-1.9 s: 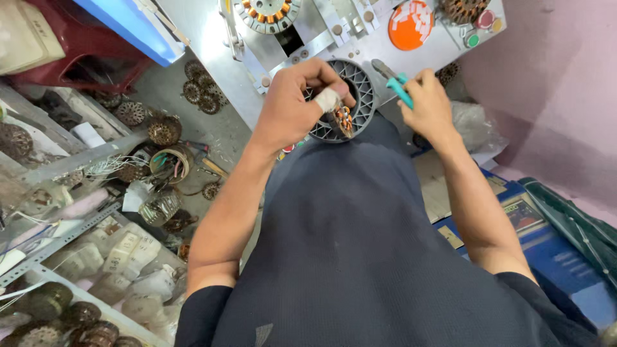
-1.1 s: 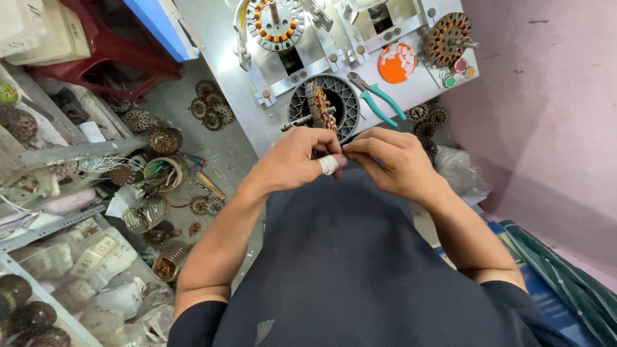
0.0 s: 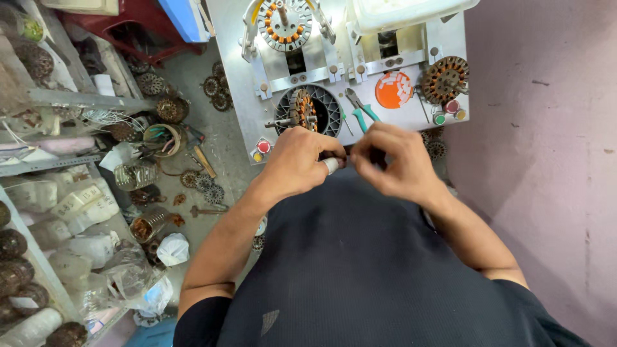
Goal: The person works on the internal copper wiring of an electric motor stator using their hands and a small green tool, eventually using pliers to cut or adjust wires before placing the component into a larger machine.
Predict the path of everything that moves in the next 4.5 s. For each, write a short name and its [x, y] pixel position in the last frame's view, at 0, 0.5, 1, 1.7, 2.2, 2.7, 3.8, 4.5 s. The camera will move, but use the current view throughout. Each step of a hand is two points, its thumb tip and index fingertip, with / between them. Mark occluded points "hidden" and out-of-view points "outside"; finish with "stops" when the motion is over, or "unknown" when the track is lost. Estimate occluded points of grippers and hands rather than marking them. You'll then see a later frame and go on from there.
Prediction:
left hand: [341, 162]/[344, 156] [344, 152]/[345, 145] [349, 149]/[354, 136] [349, 165]/[352, 157] [348, 148]/[347, 140] [340, 143]/[343, 133] [310, 140]/[311, 131] [286, 114]/[286, 107]
right hand: [354, 157]/[358, 154] [362, 156]/[364, 153] [362, 148]/[364, 141] [365, 152]/[360, 146] [365, 136]/[363, 131] [372, 136]/[361, 132] [324, 136]/[326, 129] [297, 110]/[298, 107]

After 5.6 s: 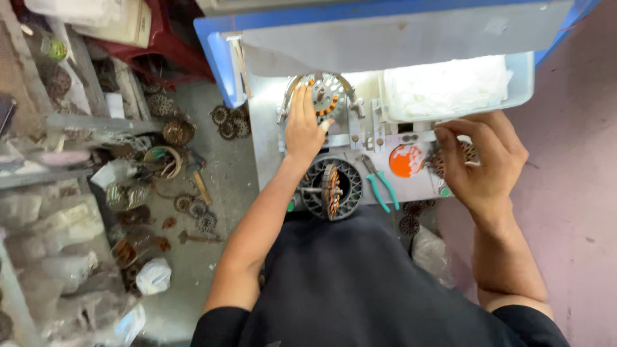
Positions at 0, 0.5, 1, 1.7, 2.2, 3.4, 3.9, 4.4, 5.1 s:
copper-wound stator with shaft: [332, 190] [332, 190] [332, 190] [332, 190] [332, 190] [332, 190] [332, 190] [332, 190] [301, 196]
left hand: [334, 122]/[308, 87] [318, 143]/[300, 120] [274, 217]/[264, 203] [88, 209]/[55, 209] [5, 167]/outside [24, 150]/outside [13, 160]/outside [219, 190]/[209, 165] [274, 197]/[276, 191]
right hand: [443, 123]/[449, 126] outside [386, 76]/[387, 71] [375, 164]/[381, 165] [342, 184]/[348, 187] [320, 186]/[323, 187] [255, 199]/[256, 197] [308, 184]/[310, 178] [300, 221]/[300, 189]

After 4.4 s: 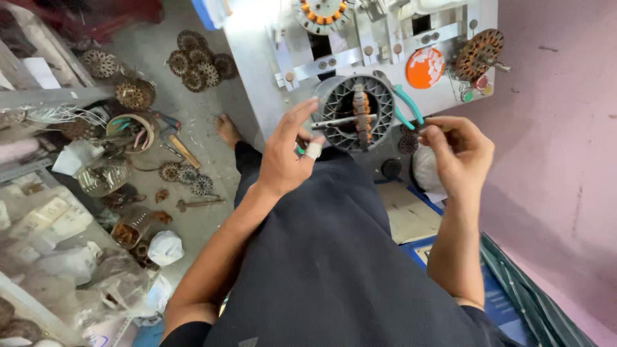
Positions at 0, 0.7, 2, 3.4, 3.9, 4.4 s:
copper-wound stator with shaft: [362, 117] [408, 145] [398, 141] [393, 128] stops
small green screwdriver: hidden hidden [409, 113] [447, 134] [431, 115] [506, 114]
left hand: [315, 140]/[307, 110] [374, 147]/[377, 140] [400, 171]/[409, 104] [379, 131]/[401, 112] [381, 127]/[401, 110] [378, 126]/[404, 100]
right hand: [427, 129]/[428, 122] [424, 174]/[406, 136] [403, 119]/[414, 101] [427, 130]/[463, 120] [416, 120]/[444, 100] [500, 102]/[509, 98]

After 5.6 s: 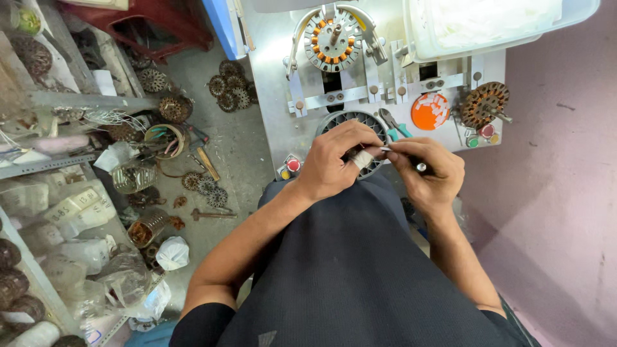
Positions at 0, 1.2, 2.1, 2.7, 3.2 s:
copper-wound stator with shaft: [359, 154] [340, 148] [338, 153] [331, 146] [337, 142]
small green screwdriver: [416, 165] [356, 164] [377, 143] [388, 137] [374, 166]
left hand: [378, 150]/[378, 140] [331, 152]/[346, 129] [329, 158]/[344, 130] [336, 178]/[338, 113] [336, 157]/[347, 115]
right hand: [391, 151]/[396, 143] [351, 152]/[351, 145] [354, 157]/[358, 149] [381, 143]/[401, 123] [361, 163]/[392, 164]

